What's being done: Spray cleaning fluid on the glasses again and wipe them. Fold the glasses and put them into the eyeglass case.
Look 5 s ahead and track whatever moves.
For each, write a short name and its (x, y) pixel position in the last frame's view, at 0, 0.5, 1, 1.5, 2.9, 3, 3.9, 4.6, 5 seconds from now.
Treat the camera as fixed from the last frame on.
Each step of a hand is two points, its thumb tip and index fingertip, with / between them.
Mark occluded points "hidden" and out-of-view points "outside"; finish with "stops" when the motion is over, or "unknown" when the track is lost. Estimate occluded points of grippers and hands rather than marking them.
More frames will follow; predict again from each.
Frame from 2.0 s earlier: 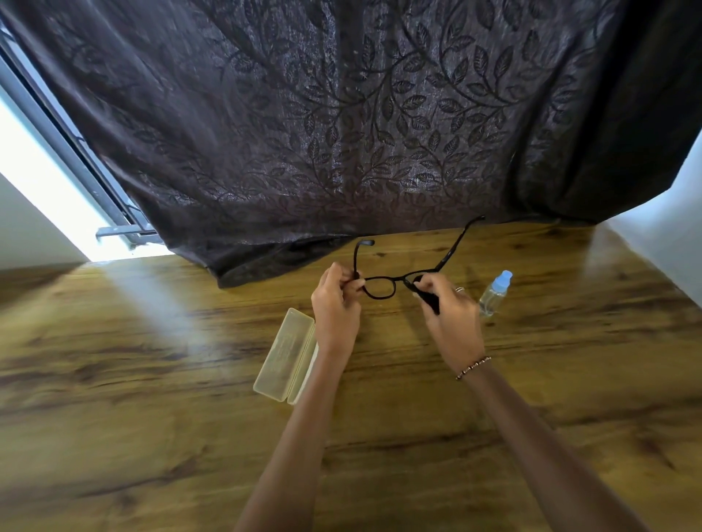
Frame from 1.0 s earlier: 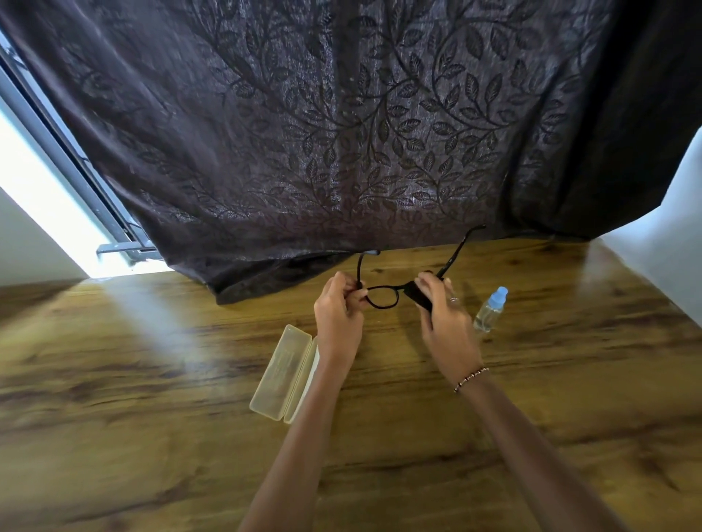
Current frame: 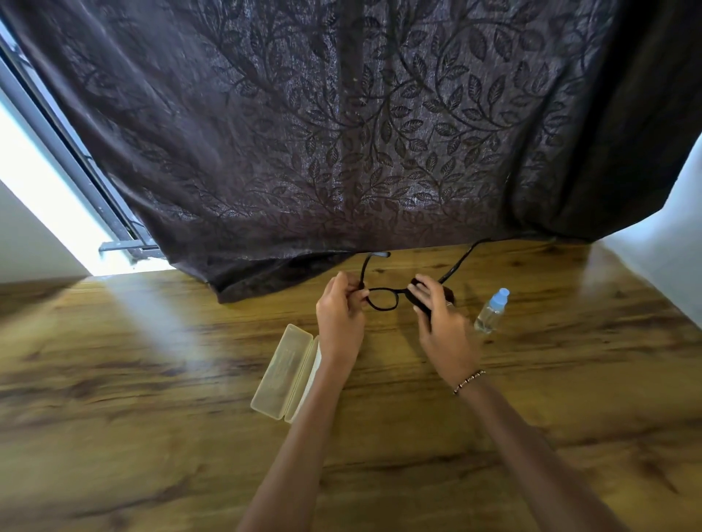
black-framed eyeglasses: (401, 293) (395, 298) (396, 298) (388, 297) (387, 299) (390, 300) (379, 299) (374, 301) (390, 308)
black cleaning cloth: (426, 297) (427, 311) (415, 301) (427, 312) (416, 307) (418, 307) (427, 313) (419, 345) (429, 352)
left hand: (354, 298)/(360, 288) (348, 298)/(352, 294) (353, 298)/(354, 297) (345, 297)/(346, 298) (339, 297)/(345, 296) (341, 299)/(347, 298) (336, 299)/(337, 296) (337, 300)/(335, 301) (347, 304)/(347, 305)
right hand: (415, 308)/(419, 276) (428, 320)/(420, 297) (426, 289)/(434, 273) (432, 307)/(442, 292) (416, 298)/(433, 309) (417, 301)/(434, 313) (432, 304)/(438, 308) (404, 360)/(421, 342) (429, 282)/(422, 276)

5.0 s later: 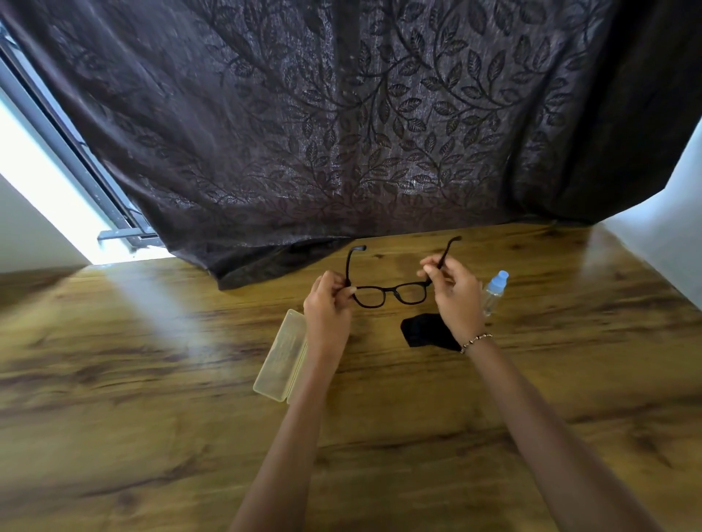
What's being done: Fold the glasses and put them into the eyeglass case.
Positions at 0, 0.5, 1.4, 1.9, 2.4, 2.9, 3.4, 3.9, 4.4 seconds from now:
black-framed eyeglasses: (389, 292) (391, 295) (382, 307) (376, 300) (368, 276) (341, 289) (317, 332) (330, 347) (333, 350)
translucent eyeglass case: (282, 356) (282, 356) (282, 356) (282, 356) (282, 356) (282, 356) (294, 365) (313, 352) (313, 349)
left hand: (347, 288)/(346, 290) (349, 289)/(350, 283) (343, 303)/(357, 290) (360, 302)/(358, 297) (370, 300)/(360, 303) (275, 351)/(243, 341) (278, 332)/(283, 325) (313, 320)/(309, 314) (309, 316)/(309, 311)
right hand: (429, 265)/(422, 260) (408, 287)/(404, 286) (395, 306)/(395, 286) (393, 294)/(384, 291) (361, 281)/(375, 276) (347, 282)/(340, 276) (331, 308)/(309, 318) (337, 332)/(324, 336) (334, 333)/(326, 338)

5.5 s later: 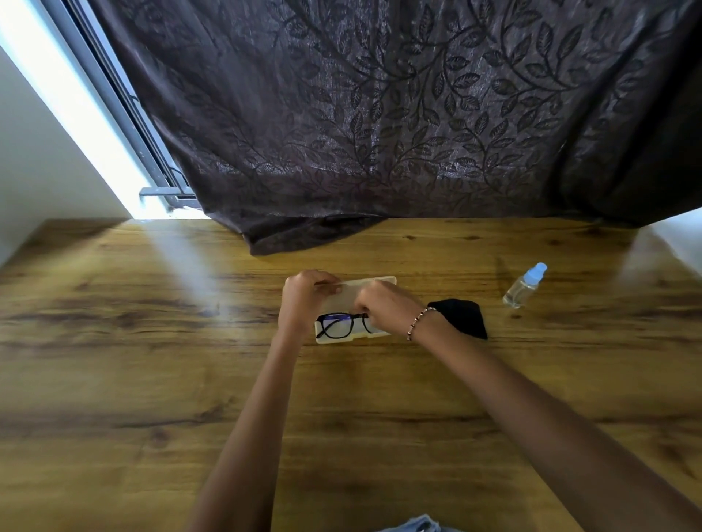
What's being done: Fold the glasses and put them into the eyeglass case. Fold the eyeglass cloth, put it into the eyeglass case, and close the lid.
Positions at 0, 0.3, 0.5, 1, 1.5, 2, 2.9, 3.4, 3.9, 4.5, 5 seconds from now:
black cleaning cloth: (458, 317) (458, 317) (458, 317) (458, 317) (458, 317) (455, 317) (456, 317) (432, 270) (420, 282) (405, 276) (403, 271)
left hand: (338, 288)/(339, 282) (340, 288)/(342, 284) (340, 288)/(340, 283) (337, 289)/(337, 280) (346, 285)/(339, 274) (342, 280)/(339, 276) (357, 266)/(352, 251) (403, 248)/(412, 300) (405, 252)/(413, 255) (379, 255)/(393, 253) (378, 257)/(385, 248)
right hand: (374, 304)/(360, 314) (356, 315)/(353, 312) (353, 316)/(350, 312) (357, 309)/(353, 307) (381, 292)/(378, 289) (448, 292)/(443, 290) (454, 305)/(457, 302) (432, 260)/(435, 242) (419, 266)/(409, 263) (420, 254)/(407, 252) (409, 259)/(405, 251)

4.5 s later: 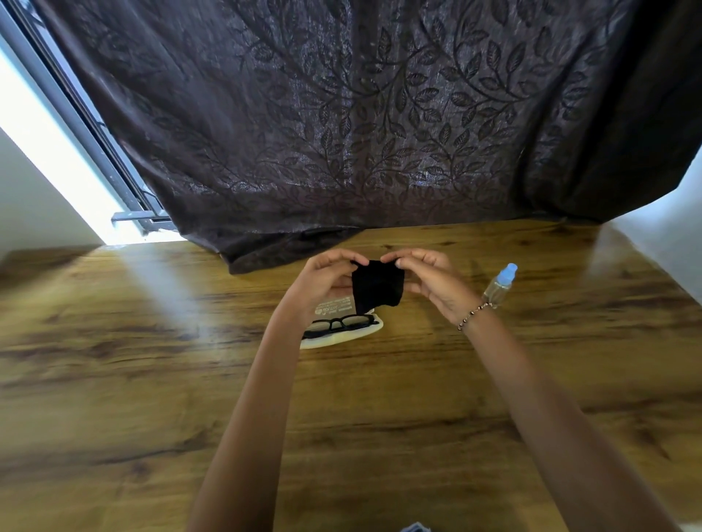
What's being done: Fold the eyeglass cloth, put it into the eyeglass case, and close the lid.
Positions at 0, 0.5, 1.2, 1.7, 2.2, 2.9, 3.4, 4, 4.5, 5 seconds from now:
black cleaning cloth: (377, 285) (375, 281) (372, 278) (365, 275) (362, 269) (360, 284) (347, 321) (346, 329) (354, 328) (352, 325)
left hand: (355, 266)/(369, 264) (355, 268)/(362, 259) (355, 272)/(356, 255) (342, 259)/(354, 262) (346, 269)/(350, 259) (298, 274)/(289, 284) (301, 280)/(294, 302) (303, 293)/(305, 293) stops
right hand: (395, 263)/(383, 261) (385, 268)/(381, 260) (383, 269)/(379, 260) (377, 267)/(372, 259) (375, 271)/(370, 260) (371, 287)/(368, 280) (356, 319)/(355, 315) (356, 328)/(356, 323) (361, 323)/(365, 322) (364, 322)/(363, 320)

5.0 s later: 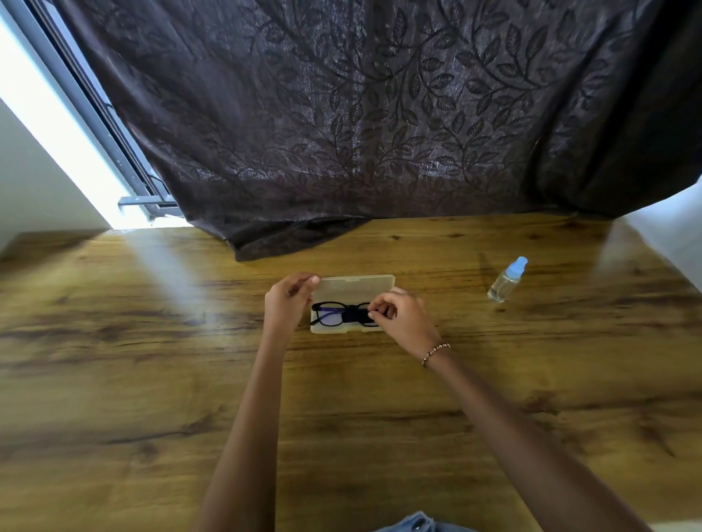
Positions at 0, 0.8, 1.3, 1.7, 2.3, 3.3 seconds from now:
translucent eyeglass case: (351, 304) (353, 307) (351, 310) (352, 315) (353, 314) (402, 292)
left hand: (314, 280)/(313, 277) (317, 287)/(319, 279) (312, 302)/(319, 289) (328, 319)/(327, 296) (325, 322)/(325, 298) (380, 311)/(373, 277)
right hand: (370, 312)/(369, 310) (384, 282)/(379, 280) (378, 302)/(372, 295) (371, 330)/(366, 293) (369, 330)/(367, 297) (413, 304)/(416, 268)

